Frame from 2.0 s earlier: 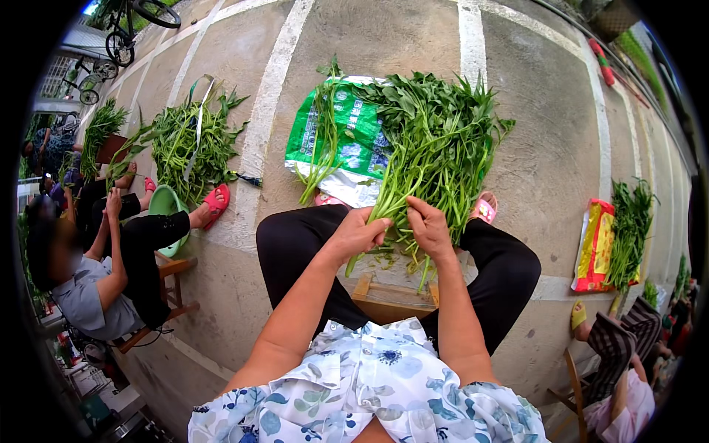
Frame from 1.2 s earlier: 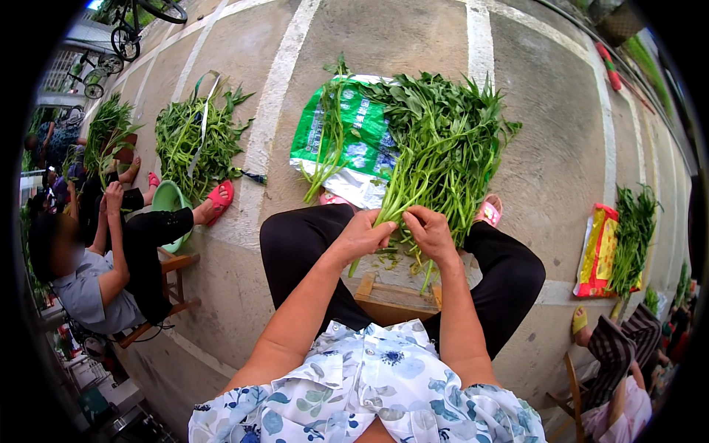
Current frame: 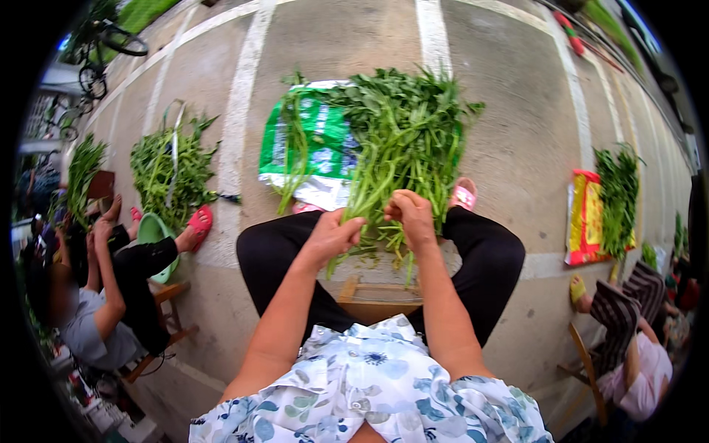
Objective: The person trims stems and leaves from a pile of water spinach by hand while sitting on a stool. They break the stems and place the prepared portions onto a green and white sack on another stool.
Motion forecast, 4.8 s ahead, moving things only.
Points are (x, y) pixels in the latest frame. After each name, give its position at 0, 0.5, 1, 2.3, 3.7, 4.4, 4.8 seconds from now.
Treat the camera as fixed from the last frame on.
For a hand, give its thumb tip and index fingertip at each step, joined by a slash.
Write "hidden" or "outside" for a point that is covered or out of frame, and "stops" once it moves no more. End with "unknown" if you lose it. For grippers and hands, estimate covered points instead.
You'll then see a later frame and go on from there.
small bunch of water spinach: (369, 188) (370, 190) (370, 189) (271, 120) (288, 148) stops
large pile of water spinach: (412, 144) (412, 144) (412, 144) (412, 144) (412, 144) (402, 132) (387, 114)
left hand: (361, 220)/(365, 225) (363, 223)/(364, 227) (363, 222)/(364, 227) (276, 148)/(278, 153) (371, 187)/(346, 178) (397, 161)/(388, 164) (374, 150)/(373, 152)
right hand: (397, 194)/(390, 197) (382, 204)/(374, 204) (373, 209)/(371, 207) (367, 262)/(362, 258) (445, 174)/(466, 181) (398, 176)/(414, 164) (383, 165)/(406, 146)

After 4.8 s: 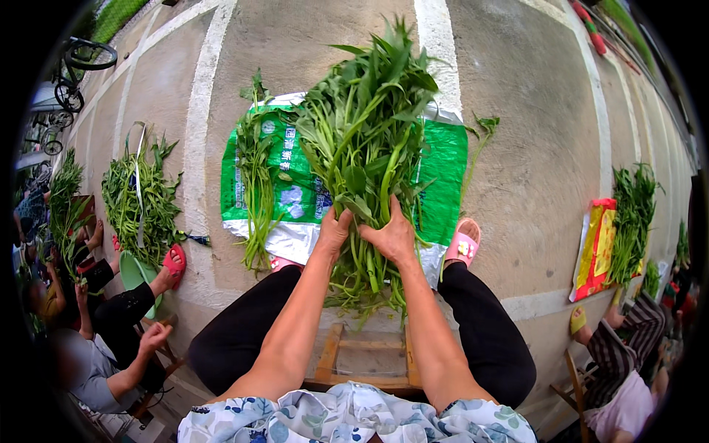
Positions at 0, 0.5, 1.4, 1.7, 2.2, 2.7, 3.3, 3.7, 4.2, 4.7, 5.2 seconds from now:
large pile of water spinach: (368, 161) (367, 118) (388, 155) stops
thin water spinach stalk: (474, 158) (474, 158) (473, 156) (477, 155) (432, 98) hidden hidden hidden hidden hidden hidden
long narrow leaf: hidden (336, 298) (336, 298) (336, 298) (336, 298) (336, 298) (336, 298) (349, 296) (311, 253) (314, 243) (314, 243)
left hand: (351, 207)/(353, 199) (363, 145)/(359, 143) (361, 186)/(338, 170) (355, 194)/(333, 180) (351, 196)/(331, 185) (319, 278)/(317, 280) (352, 316)/(357, 293) (346, 299)/(347, 295) (315, 240)/(308, 234) (326, 294)/(324, 289) (322, 309)/(320, 300)
right hand: (363, 228)/(395, 194) (375, 163)/(394, 130) (461, 196)/(462, 203) (465, 194)/(468, 199) (444, 133)/(447, 132) (377, 289)/(376, 300) (397, 263)/(395, 261) (392, 268)/(391, 266) (380, 331)/(380, 328) (367, 290)/(367, 289) (360, 314)/(360, 310)

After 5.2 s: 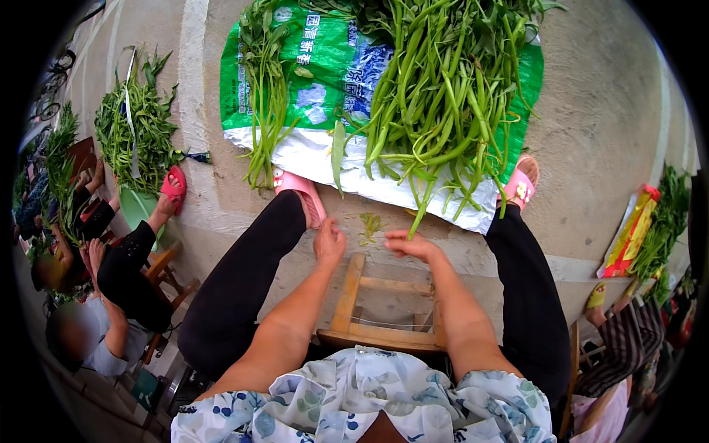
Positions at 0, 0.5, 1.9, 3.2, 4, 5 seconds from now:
small stem and leaf scraps: (369, 227) (387, 222) (374, 217) (353, 150) stops
left hand: (342, 233)/(340, 222) (373, 222)/(375, 220) (372, 221)/(372, 204) (335, 237)/(328, 230) (364, 217)/(359, 200) (345, 189)/(338, 179)
right hand: (386, 244)/(386, 238) (392, 235)/(393, 226) (379, 209)/(373, 211) (368, 242)/(363, 234) (375, 210)/(374, 205) (395, 225)/(394, 224)

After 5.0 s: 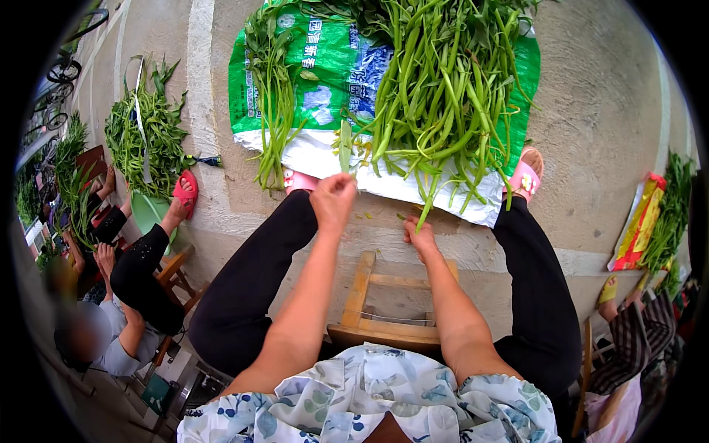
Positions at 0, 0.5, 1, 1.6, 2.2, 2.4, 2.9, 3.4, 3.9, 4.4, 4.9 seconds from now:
green and white sack: (379, 104) (379, 104) (379, 104) (379, 104) (379, 104) (379, 104) (379, 104) (379, 104) (379, 104) (379, 104) (376, 136)
left hand: (354, 186)/(347, 176) (357, 230)/(349, 220) (368, 229)/(364, 214) (378, 217)/(380, 213) (330, 182)/(320, 169) (359, 242)/(357, 237) (377, 254)/(373, 254) (341, 173)/(337, 173) (346, 183)/(341, 179) (352, 210)/(347, 205) (347, 210)/(344, 213)
right hand: (405, 221)/(404, 220) (390, 207)/(389, 206) (393, 222)/(393, 216) (398, 229)/(400, 232) (390, 225)/(394, 231) (372, 211)/(367, 209) (385, 233)/(383, 234) (423, 191)/(418, 192) (443, 199)/(444, 199) (437, 228)/(441, 230) (430, 223)/(431, 226)

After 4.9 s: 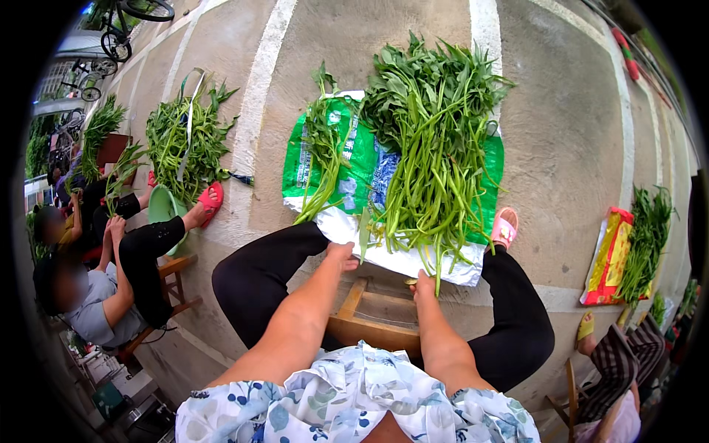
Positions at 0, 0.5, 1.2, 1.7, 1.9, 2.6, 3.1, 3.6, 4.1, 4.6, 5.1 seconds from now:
thick water spinach stalk: hidden hidden hidden hidden hidden (381, 158) (384, 175) (401, 212) (424, 138) (375, 157) hidden
left hand: (356, 247)/(352, 251) (293, 190)/(282, 183) (286, 227)/(282, 230) (308, 159)/(308, 146) (364, 157)/(364, 147) (394, 185)/(390, 187) (390, 180)/(391, 186) (407, 177)/(414, 183) (431, 164)/(437, 154) (380, 155)/(381, 157) (411, 166)/(396, 169)
right hand: (422, 269)/(423, 274) (427, 278)/(427, 282) (417, 285)/(419, 291) (383, 262)/(388, 270) (433, 215)/(429, 219) (467, 198)/(467, 196) (455, 204)/(452, 210) (458, 190)/(457, 187) (411, 214)/(419, 181) (479, 186)/(497, 185) (448, 175)/(460, 177)

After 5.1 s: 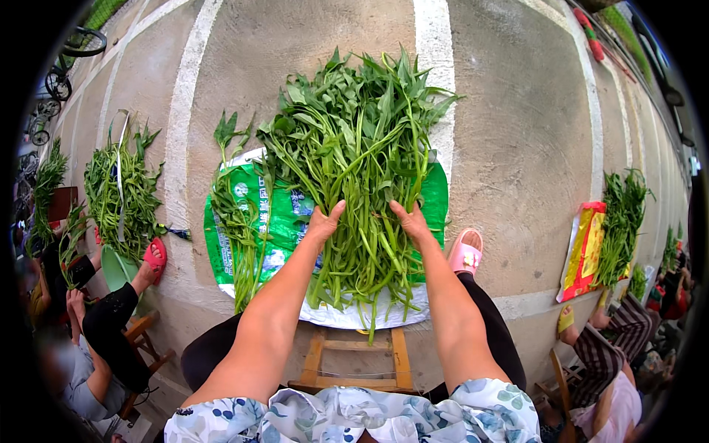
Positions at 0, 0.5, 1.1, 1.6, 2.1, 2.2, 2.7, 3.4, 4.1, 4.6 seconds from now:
small bunch of water spinach: (238, 216) (238, 216) (238, 216) (238, 216) (228, 230) (229, 229) (230, 223) (233, 225) (226, 219) (234, 214)
large pile of water spinach: (360, 183) (388, 183) (411, 181) (411, 180) (396, 184) stops
left hand: (343, 202)/(329, 202) (381, 213)/(367, 200) (377, 220)/(358, 205) (394, 190)/(373, 176) (270, 261)/(275, 241) (273, 273)/(275, 255) (262, 263)/(254, 246) (261, 271)/(230, 258) (241, 260)/(229, 255) (248, 270)/(231, 255)
right hand: (388, 204)/(403, 197) (407, 217)/(415, 203) (445, 218)/(466, 213) (456, 222)/(477, 218) (451, 206)/(475, 198) (438, 210)/(463, 199) (404, 233)/(425, 215) (397, 238)/(414, 222) (387, 244)/(392, 235) (383, 249)/(390, 239)

